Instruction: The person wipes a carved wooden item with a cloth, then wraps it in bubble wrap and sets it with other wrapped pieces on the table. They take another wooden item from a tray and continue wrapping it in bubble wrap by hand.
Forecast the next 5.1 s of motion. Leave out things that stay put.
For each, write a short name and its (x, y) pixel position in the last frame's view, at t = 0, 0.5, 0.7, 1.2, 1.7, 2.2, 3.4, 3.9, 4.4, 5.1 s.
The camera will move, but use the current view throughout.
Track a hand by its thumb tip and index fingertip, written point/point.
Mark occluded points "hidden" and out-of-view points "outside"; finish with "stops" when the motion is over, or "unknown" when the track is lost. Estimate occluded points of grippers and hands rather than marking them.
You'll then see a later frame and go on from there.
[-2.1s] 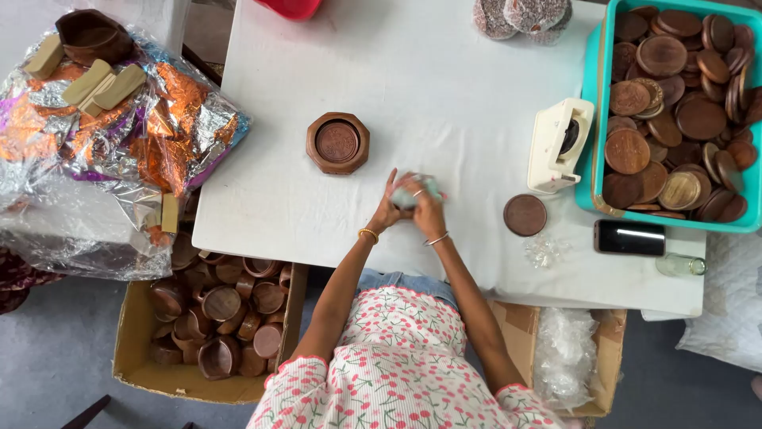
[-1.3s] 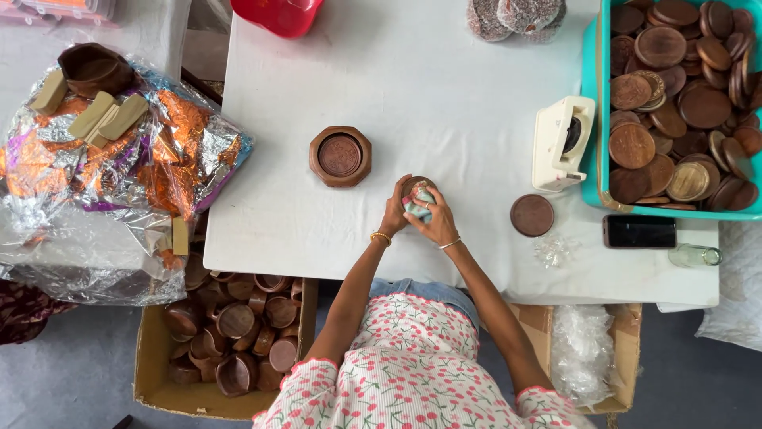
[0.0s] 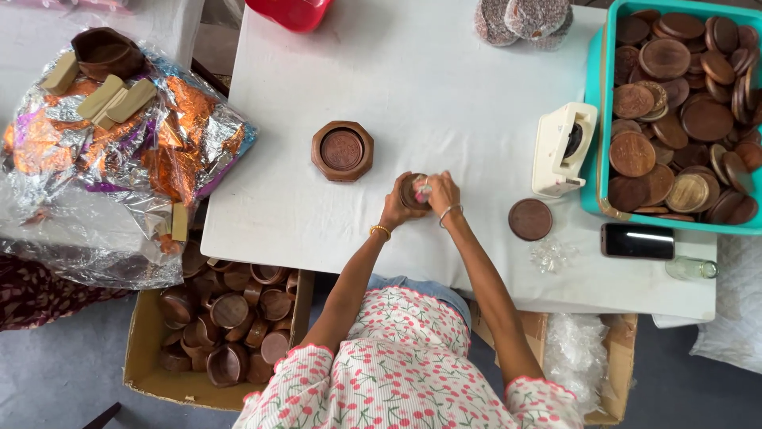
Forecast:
left hand: (429, 214)/(411, 171) (429, 209)/(406, 170) (427, 211)/(407, 171) (427, 209)/(406, 170) (424, 213)/(407, 170) (424, 211)/(406, 169) (423, 209)/(408, 169) (421, 210)/(408, 176) (416, 207)/(409, 178) (412, 204)/(410, 185)
right hand: (427, 199)/(412, 189) (423, 186)/(414, 178) (421, 204)/(411, 196) (427, 195)/(417, 180) (419, 192)/(414, 183) (418, 187)/(414, 179) (415, 204)/(411, 194) (421, 178)/(418, 171) (423, 185)/(413, 179) (406, 190)/(395, 182)

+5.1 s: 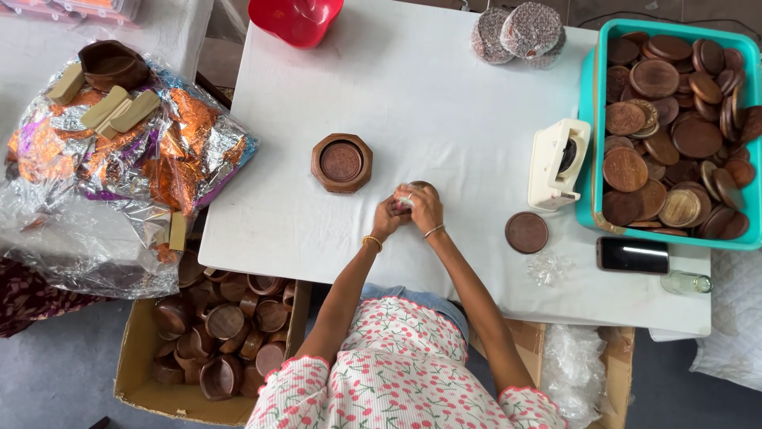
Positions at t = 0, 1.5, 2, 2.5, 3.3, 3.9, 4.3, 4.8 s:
light blue and pink cloth: (406, 200) (418, 198) (418, 202) (408, 202) (403, 203) (403, 203) (422, 195) (421, 200)
left hand: (411, 215)/(409, 197) (417, 219)/(414, 206) (410, 218)/(412, 203) (410, 219)/(407, 213) (406, 213)/(405, 208) (407, 211)/(405, 206) (415, 213)/(410, 195) (417, 217)/(416, 210)
right hand: (404, 201)/(394, 193) (418, 199)/(415, 179) (417, 196)/(417, 179) (412, 211)/(400, 198) (408, 206)/(392, 191) (415, 199)/(399, 179) (421, 190)/(417, 175) (423, 200)/(419, 185)

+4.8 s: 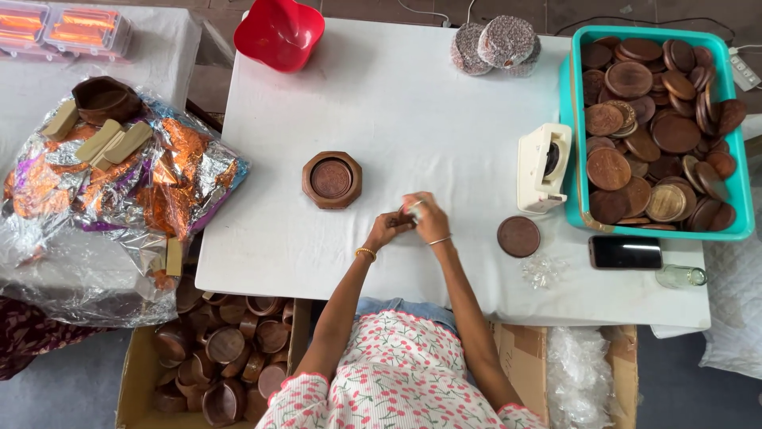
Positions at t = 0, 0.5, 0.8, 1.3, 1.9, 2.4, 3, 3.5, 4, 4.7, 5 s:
round wooden coaster: (402, 218) (400, 212) (408, 209) (411, 207) (407, 203) (413, 206) (403, 212) (406, 208) stops
light blue and pink cloth: (412, 209) (414, 209) (428, 221) (440, 219) (403, 210) (418, 214) (426, 210) (409, 193) (400, 197) (409, 186) (392, 205)
left hand: (410, 226)/(409, 219) (411, 225)/(409, 215) (411, 220)/(409, 206) (403, 205)/(405, 198) (384, 198)/(399, 195) (377, 198)/(393, 193) stops
right hand: (414, 209)/(409, 194) (412, 209)/(406, 188) (425, 214)/(426, 201) (429, 224)/(446, 196) (396, 212)/(392, 189) (388, 217)/(385, 194) (403, 208)/(406, 186) (409, 190)/(403, 178) (399, 194)/(392, 182) (406, 189)/(408, 174) (395, 209)/(395, 190)

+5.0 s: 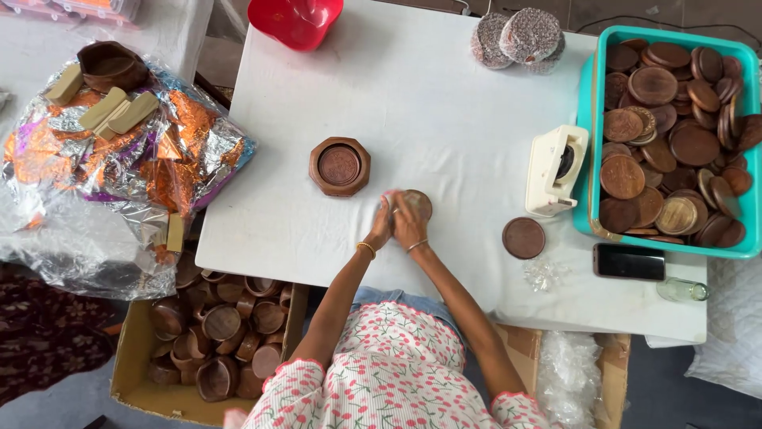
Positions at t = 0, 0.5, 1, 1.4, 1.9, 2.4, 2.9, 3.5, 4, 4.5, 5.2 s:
round wooden coaster: (413, 207) (415, 208) (417, 207) (417, 206) (413, 204) (403, 210) (401, 214) (392, 216) (410, 211) (415, 203) (406, 199)
light blue and pink cloth: (398, 205) (397, 206) (401, 203) (398, 205) (399, 203) (391, 203) (381, 207) (396, 197) (394, 207) (402, 204) (404, 200)
left hand: (381, 195)/(403, 193) (382, 195)/(403, 196) (386, 197)/(404, 195) (383, 194)/(406, 194) (387, 192)/(406, 201) (376, 196)/(399, 200) (371, 203)/(391, 203) (369, 202)/(394, 204) (381, 203)/(397, 198) (386, 191)/(406, 201) (393, 188)/(407, 213)
right hand: (400, 210)/(402, 191) (401, 204)/(400, 186) (401, 210)/(402, 204) (406, 204)/(402, 190) (400, 208)/(393, 196) (389, 204)/(385, 192) (379, 216)/(372, 200) (391, 199)/(388, 189) (390, 228)/(385, 209) (401, 218)/(397, 196) (400, 202)/(401, 190)

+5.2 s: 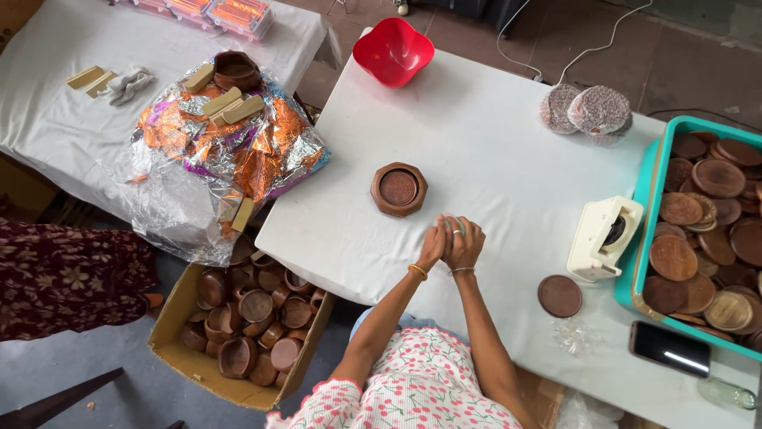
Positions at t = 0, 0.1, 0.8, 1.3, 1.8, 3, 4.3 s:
round wooden coaster: (451, 230) (450, 229) (441, 221) (452, 235) hidden (460, 252) hidden
light blue and pink cloth: (450, 224) (451, 228) (454, 214) (465, 220) (457, 233) (469, 230) (461, 227)
left hand: (441, 215)/(449, 242) (454, 219)/(449, 239) (420, 208)/(436, 215) (453, 218)/(463, 222) (448, 222)/(460, 223) (465, 239)/(473, 236) (455, 225)/(466, 227)
right hand: (445, 225)/(449, 214) (451, 219)/(454, 217) (455, 214)/(462, 201) (468, 218)/(475, 204) (458, 229)/(458, 216) (478, 216)/(457, 218) (448, 225)/(467, 209)

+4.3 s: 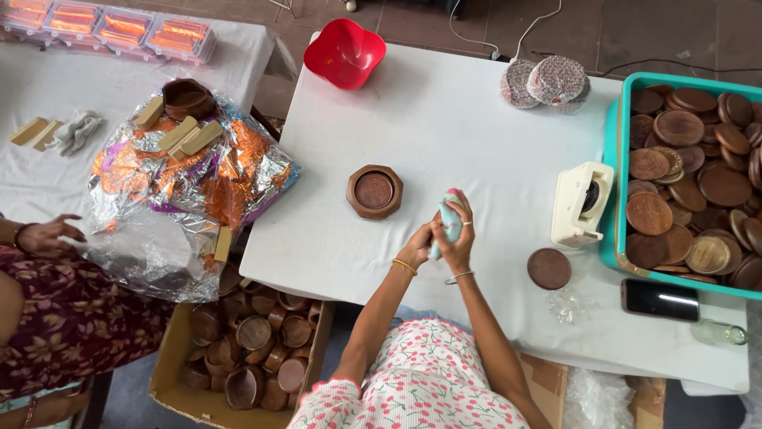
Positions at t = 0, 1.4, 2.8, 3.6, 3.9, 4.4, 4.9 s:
light blue and pink cloth: (448, 220) (432, 230) (455, 218) (458, 220) (464, 223) (447, 226) (443, 228)
left hand: (441, 217)/(452, 216) (407, 205)/(442, 217) (441, 231)/(448, 218) (443, 229)/(450, 212) (447, 221)/(452, 213) (431, 237)/(442, 224) (439, 229)/(444, 222)
right hand: (435, 221)/(451, 201) (426, 224)/(428, 210) (466, 204)/(458, 198) (465, 204)/(458, 205) (479, 205)/(455, 205) (451, 216)/(450, 207) (446, 217)/(447, 207)

